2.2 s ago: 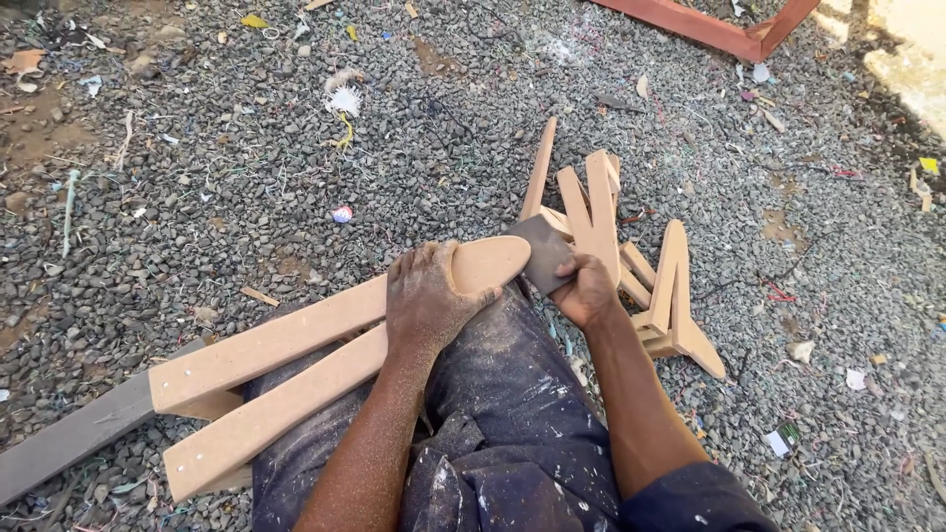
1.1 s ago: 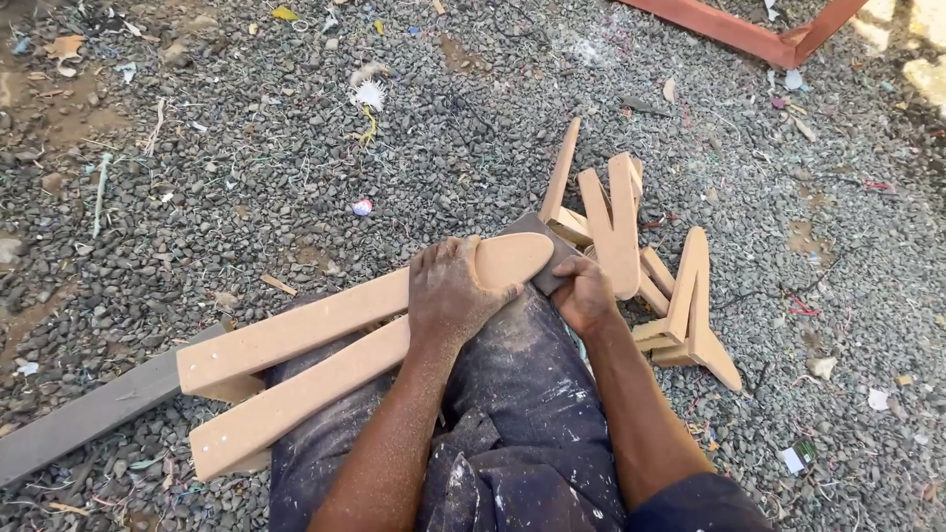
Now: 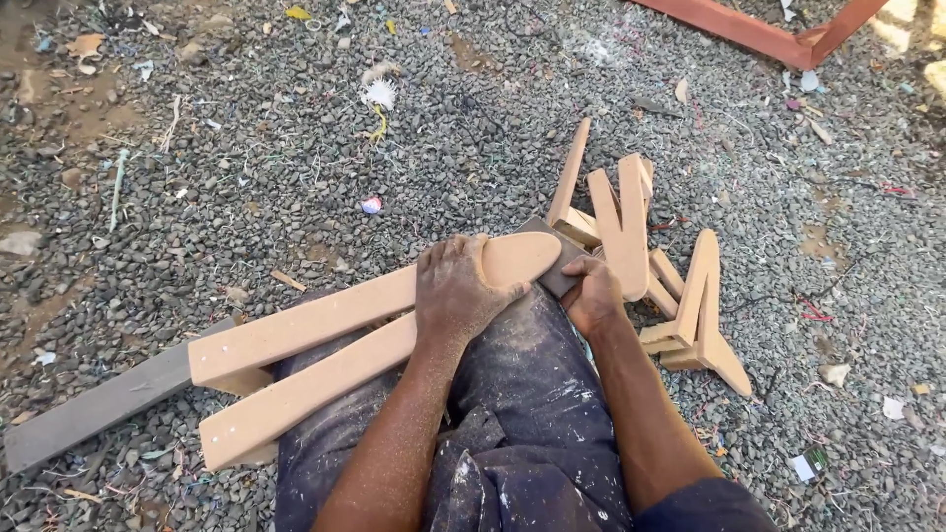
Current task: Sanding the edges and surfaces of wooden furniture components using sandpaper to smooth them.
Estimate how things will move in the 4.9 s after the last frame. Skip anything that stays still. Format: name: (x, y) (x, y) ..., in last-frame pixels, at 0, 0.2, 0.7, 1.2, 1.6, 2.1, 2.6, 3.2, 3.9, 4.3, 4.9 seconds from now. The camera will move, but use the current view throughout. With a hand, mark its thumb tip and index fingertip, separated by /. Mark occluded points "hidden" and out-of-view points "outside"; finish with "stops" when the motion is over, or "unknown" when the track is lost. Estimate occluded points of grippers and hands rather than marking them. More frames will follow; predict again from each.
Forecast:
long V-shaped wooden furniture leg: (383, 296) (383, 295) (384, 297) (382, 296) (381, 298) (381, 296) (379, 295) (382, 294) (375, 298) (370, 304) (361, 388)
dark gray sandpaper sheet: (565, 260) (571, 247) (570, 260) (573, 256) (564, 253) (566, 257) (568, 245) (568, 244) (574, 245) (570, 251) (577, 235)
left hand: (530, 293)/(485, 241) (529, 291)/(483, 240) (528, 292)/(484, 243) (526, 292)/(483, 242) (525, 289)/(483, 244) (531, 287)/(483, 242) (531, 284)/(479, 238) (531, 288)/(483, 240) (504, 258)/(452, 238) (498, 264)/(459, 237) (502, 292)/(496, 296)
right hand: (565, 263)/(574, 261) (586, 262)/(592, 255) (589, 268)/(590, 260) (588, 266)/(581, 250) (571, 262)/(572, 258) (575, 261)/(571, 248) (575, 249)/(574, 248) (577, 245)/(568, 263) (590, 246)/(589, 248) (578, 257)/(575, 260) (589, 255)/(585, 234)

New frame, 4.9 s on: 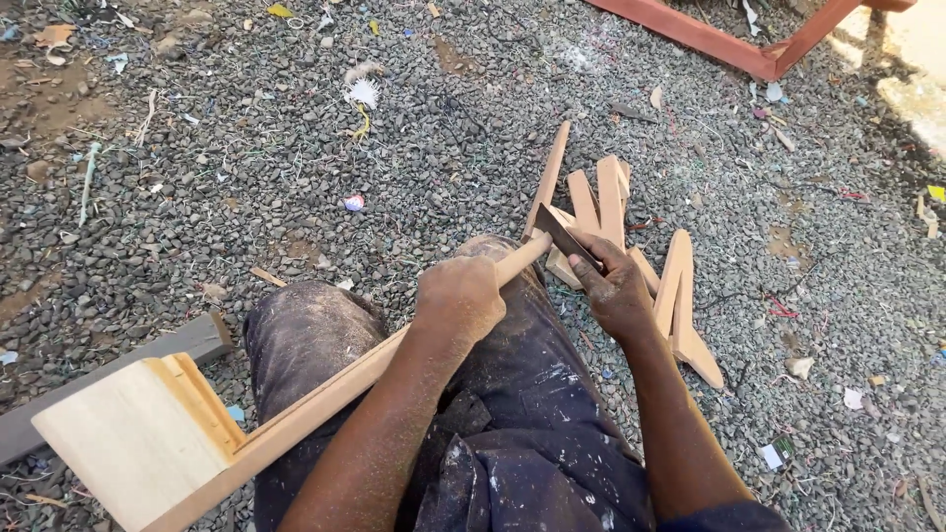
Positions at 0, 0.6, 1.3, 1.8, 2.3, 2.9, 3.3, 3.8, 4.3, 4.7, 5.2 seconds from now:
long V-shaped wooden furniture leg: (343, 387) (342, 392) (340, 391) (347, 385) (332, 370) (329, 357) (328, 358) (326, 356) (332, 356) (329, 372) (325, 391)
dark gray sandpaper sheet: (563, 236) (520, 259) (513, 275) (550, 241) (546, 238) (553, 246) (551, 246) (550, 245) (543, 246) (519, 269) (477, 292)
left hand: (488, 292)/(482, 296) (487, 297)/(475, 301) (485, 303)/(474, 298) (488, 302)/(474, 298) (481, 277)/(465, 289) (477, 275)/(463, 280) (479, 278)/(465, 279) (489, 276)/(469, 279) (481, 288)/(467, 283) (468, 298)/(449, 301) (429, 326)/(420, 332)
right hand: (574, 256)/(571, 236) (529, 271)/(515, 260) (522, 278)/(497, 271) (563, 251)/(538, 234) (565, 262)/(543, 228) (552, 266)/(542, 228) (545, 270)/(553, 227) (551, 270)/(548, 232) (552, 265)/(538, 246) (535, 295)/(504, 250) (512, 298)/(461, 281)

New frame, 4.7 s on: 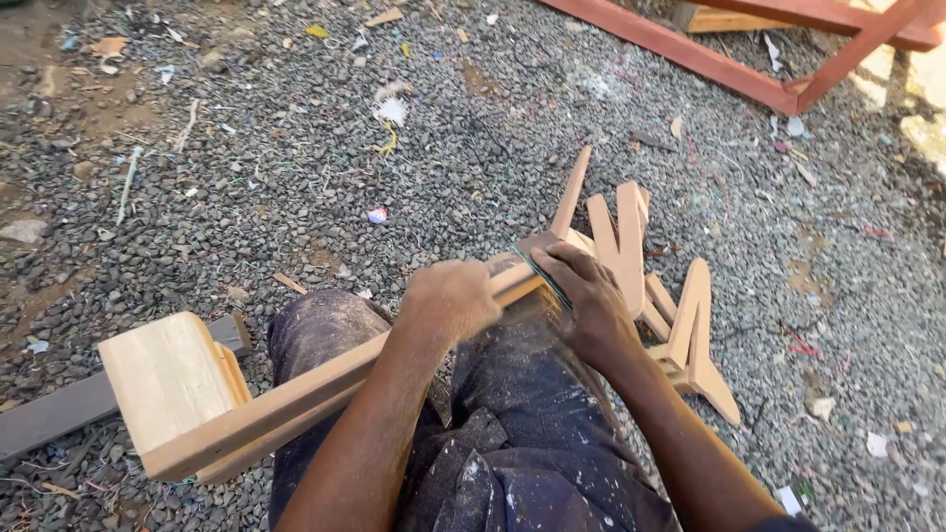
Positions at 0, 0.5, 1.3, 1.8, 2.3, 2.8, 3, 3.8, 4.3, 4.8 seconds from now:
long V-shaped wooden furniture leg: (355, 365) (350, 384) (344, 379) (343, 369) (335, 365) (331, 360) (338, 363) (342, 358) (337, 356) (333, 326)
dark gray sandpaper sheet: (542, 275) (504, 294) (570, 254) (563, 256) (530, 262) (493, 274) (562, 247) (503, 270) (490, 280) (567, 272)
left hand: (492, 301)/(472, 303) (453, 326)/(443, 332) (446, 326)/(436, 330) (447, 319)/(441, 322) (439, 317)/(431, 321) (438, 318)/(426, 310) (443, 316)/(427, 313) (449, 317)/(435, 313) (443, 317)/(429, 313) (459, 304)/(432, 285)
right hand: (557, 300)/(529, 256) (537, 300)/(489, 282) (585, 264)/(556, 253) (581, 258)/(547, 247) (554, 267)/(510, 254) (506, 296)/(485, 270) (585, 258)/(549, 241) (525, 272)/(481, 266) (502, 287)/(466, 269) (586, 300)/(565, 256)

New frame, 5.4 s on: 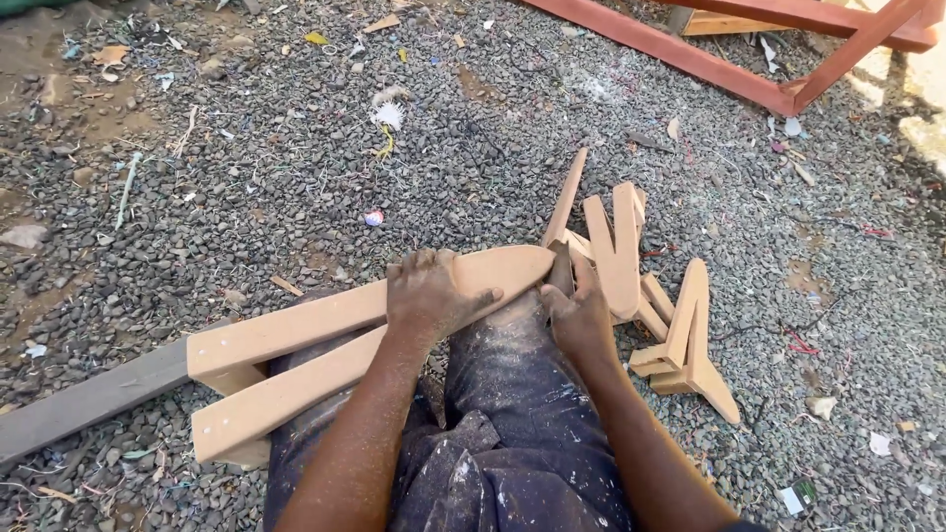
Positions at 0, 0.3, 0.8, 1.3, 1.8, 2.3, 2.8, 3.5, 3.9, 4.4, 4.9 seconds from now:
dark gray sandpaper sheet: (560, 272) (558, 289) (560, 283) (561, 268) (560, 277) (565, 266) (573, 271) (556, 255) (556, 249) (564, 261) (566, 267)
left hand: (498, 295)/(449, 263) (488, 301)/(454, 270) (488, 271)/(456, 266) (475, 273)/(442, 269) (475, 265)/(445, 263) (466, 253)/(445, 256) (505, 298)/(468, 240) (488, 264)/(447, 260) (476, 270)/(440, 261) (479, 268)/(438, 263) (490, 293)/(466, 248)
right hand: (537, 292)/(564, 250) (541, 299)/(572, 266) (552, 291)/(555, 273) (575, 236)/(559, 239) (578, 243)/(558, 248) (593, 243)/(569, 240) (600, 244)/(576, 245) (574, 243)/(560, 239) (569, 233)/(550, 229) (585, 246)/(568, 240) (590, 261)/(581, 256)

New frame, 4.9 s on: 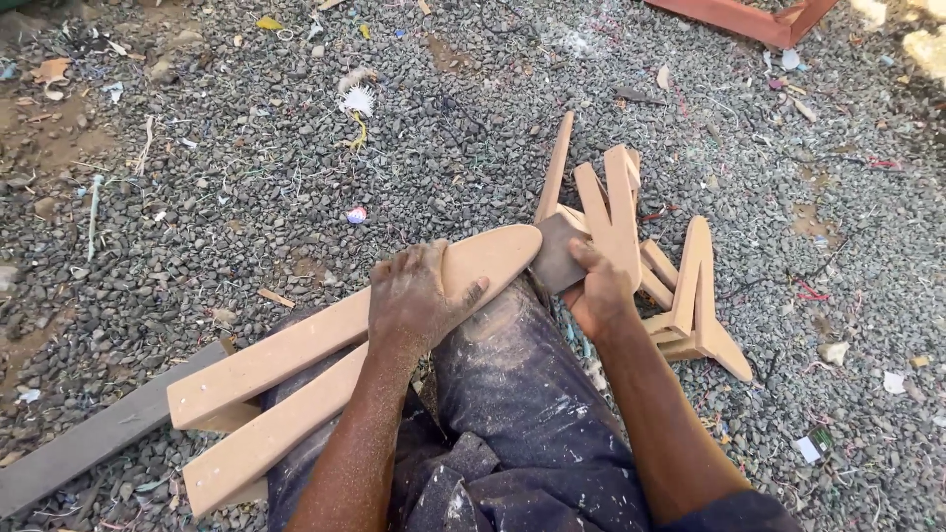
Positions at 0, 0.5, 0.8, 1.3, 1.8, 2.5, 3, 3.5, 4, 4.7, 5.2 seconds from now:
long V-shaped wooden furniture leg: (347, 321) (341, 326) (342, 325) (329, 349) (326, 381) (325, 376) (327, 380) (331, 385) (331, 391) (331, 384) (319, 381)
dark gray sandpaper sheet: (557, 254) (561, 273) (567, 258) (568, 275) (488, 310) (601, 287) (515, 318) (542, 289) (565, 268) (546, 278) (497, 292)
left hand: (476, 297)/(446, 248) (451, 267)/(417, 265) (477, 287)/(428, 268) (459, 307)/(434, 299) (460, 328)/(452, 325) (457, 328)/(447, 319) (454, 335)/(447, 326) (466, 335)/(451, 328) (467, 338)/(452, 329) (466, 335)/(451, 325) (456, 332)/(444, 328)
right hand: (583, 246)/(573, 241) (577, 263)/(571, 262) (570, 268)/(568, 243) (552, 292)/(557, 252) (532, 347)/(484, 288) (607, 321)/(600, 258) (534, 352)/(516, 292) (570, 300)/(519, 269) (596, 277)/(547, 270) (570, 303)/(524, 267) (522, 340)/(492, 276)

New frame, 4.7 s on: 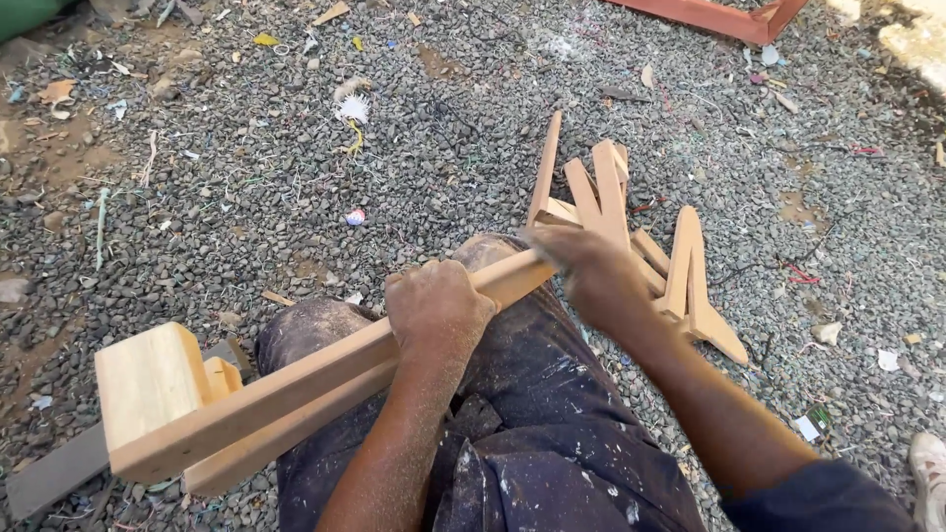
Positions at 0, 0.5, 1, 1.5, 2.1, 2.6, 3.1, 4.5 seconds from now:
long V-shaped wooden furniture leg: (344, 356) (334, 353) (337, 331) (338, 324) (341, 332) (335, 333) (351, 326) (352, 326)
dark gray sandpaper sheet: (541, 247) (496, 261) (537, 246) (535, 251) (532, 254) (550, 225) (550, 234) (540, 273)
left hand: (470, 303)/(455, 297) (460, 301)/(448, 301) (474, 293)/(451, 278) (456, 272)/(444, 277) (414, 236)/(417, 261) (427, 253)/(421, 263) (470, 280)/(444, 271) (475, 278)/(442, 278)
right hand: (565, 268)/(520, 238) (522, 307)/(490, 245) (557, 288)/(540, 229) (557, 272)/(536, 240) (547, 262)/(531, 241) (594, 266)/(566, 234) (550, 245)/(554, 233) (541, 238)/(530, 235)

